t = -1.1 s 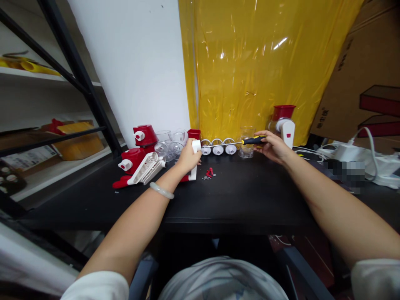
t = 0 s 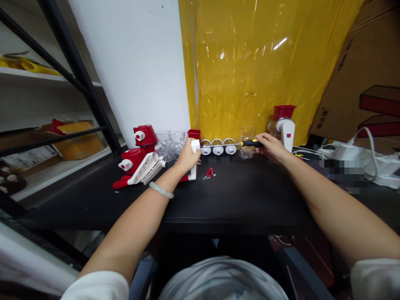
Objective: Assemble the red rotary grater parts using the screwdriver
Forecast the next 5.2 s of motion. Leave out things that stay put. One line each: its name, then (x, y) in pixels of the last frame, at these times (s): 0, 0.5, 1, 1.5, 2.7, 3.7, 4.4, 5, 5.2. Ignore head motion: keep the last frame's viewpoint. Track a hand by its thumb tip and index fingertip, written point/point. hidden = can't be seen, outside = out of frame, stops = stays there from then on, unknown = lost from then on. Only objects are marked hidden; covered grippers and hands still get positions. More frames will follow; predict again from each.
left hand: (200, 153)/(198, 141) (200, 153)/(199, 142) (200, 154)/(199, 142) (201, 154)/(200, 143) (201, 154)/(199, 142) (201, 154)/(200, 143) (201, 154)/(199, 143) (211, 154)/(201, 144) (208, 147)/(201, 145)
right hand: (254, 137)/(257, 139) (256, 138)/(257, 136) (259, 131)/(255, 139) (257, 138)/(257, 134) (256, 136)/(255, 133) (257, 136)/(259, 135) (263, 130)/(261, 137) (257, 135)/(262, 136) (258, 137)/(262, 136)

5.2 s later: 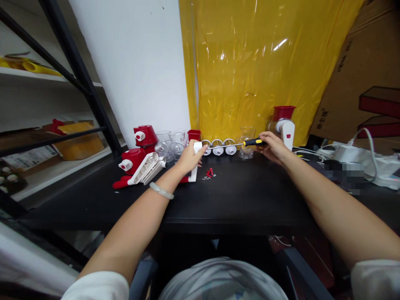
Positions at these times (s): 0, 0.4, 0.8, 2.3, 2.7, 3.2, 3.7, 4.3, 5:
right hand: (258, 138)/(262, 137) (263, 130)/(259, 139) (258, 136)/(259, 138) (259, 132)/(258, 140) (260, 138)/(262, 134) (267, 127)/(259, 138) (264, 129)/(258, 138) (260, 131)/(261, 139) (258, 133)/(260, 142)

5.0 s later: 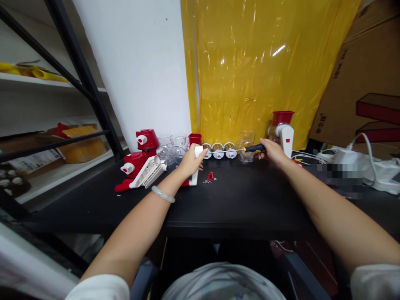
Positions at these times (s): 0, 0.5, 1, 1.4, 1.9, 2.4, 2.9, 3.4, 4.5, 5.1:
left hand: (208, 150)/(203, 149) (208, 150)/(202, 149) (208, 151)/(203, 149) (209, 151)/(203, 149) (208, 150)/(202, 148) (206, 148)/(202, 148) (201, 144)/(201, 148) (198, 143)/(198, 147) (202, 146)/(201, 149) (203, 145)/(201, 149)
right hand: (258, 137)/(260, 146) (257, 138)/(261, 146) (261, 145)/(261, 143) (261, 135)/(259, 144) (257, 144)/(260, 140) (256, 140)/(257, 146) (255, 141)/(257, 144) (256, 137)/(255, 144) (260, 143)/(258, 150) (262, 141)/(258, 150)

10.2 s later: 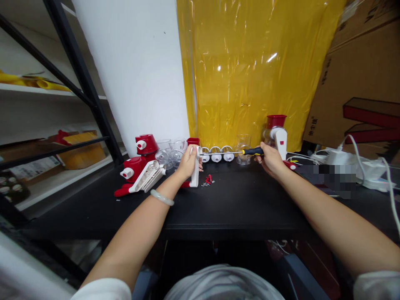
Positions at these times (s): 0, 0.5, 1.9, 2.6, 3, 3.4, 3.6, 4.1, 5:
black and yellow screwdriver: (242, 152) (242, 151) (241, 152) (240, 153) (243, 150) (246, 154) (244, 161) (240, 159) (255, 170)
left hand: (196, 146)/(200, 148) (196, 146)/(200, 148) (195, 145)/(198, 148) (194, 145)/(197, 147) (197, 146)/(199, 150) (203, 152)/(203, 154) (209, 162)/(206, 163) (208, 158)/(204, 158) (198, 155)/(202, 151)
right hand: (259, 140)/(257, 149) (258, 140)/(258, 148) (255, 144)/(255, 152) (256, 144)/(253, 152) (259, 141)/(258, 148) (261, 145)/(260, 150) (259, 147)/(259, 154) (252, 151)/(254, 158) (217, 158)/(215, 165)

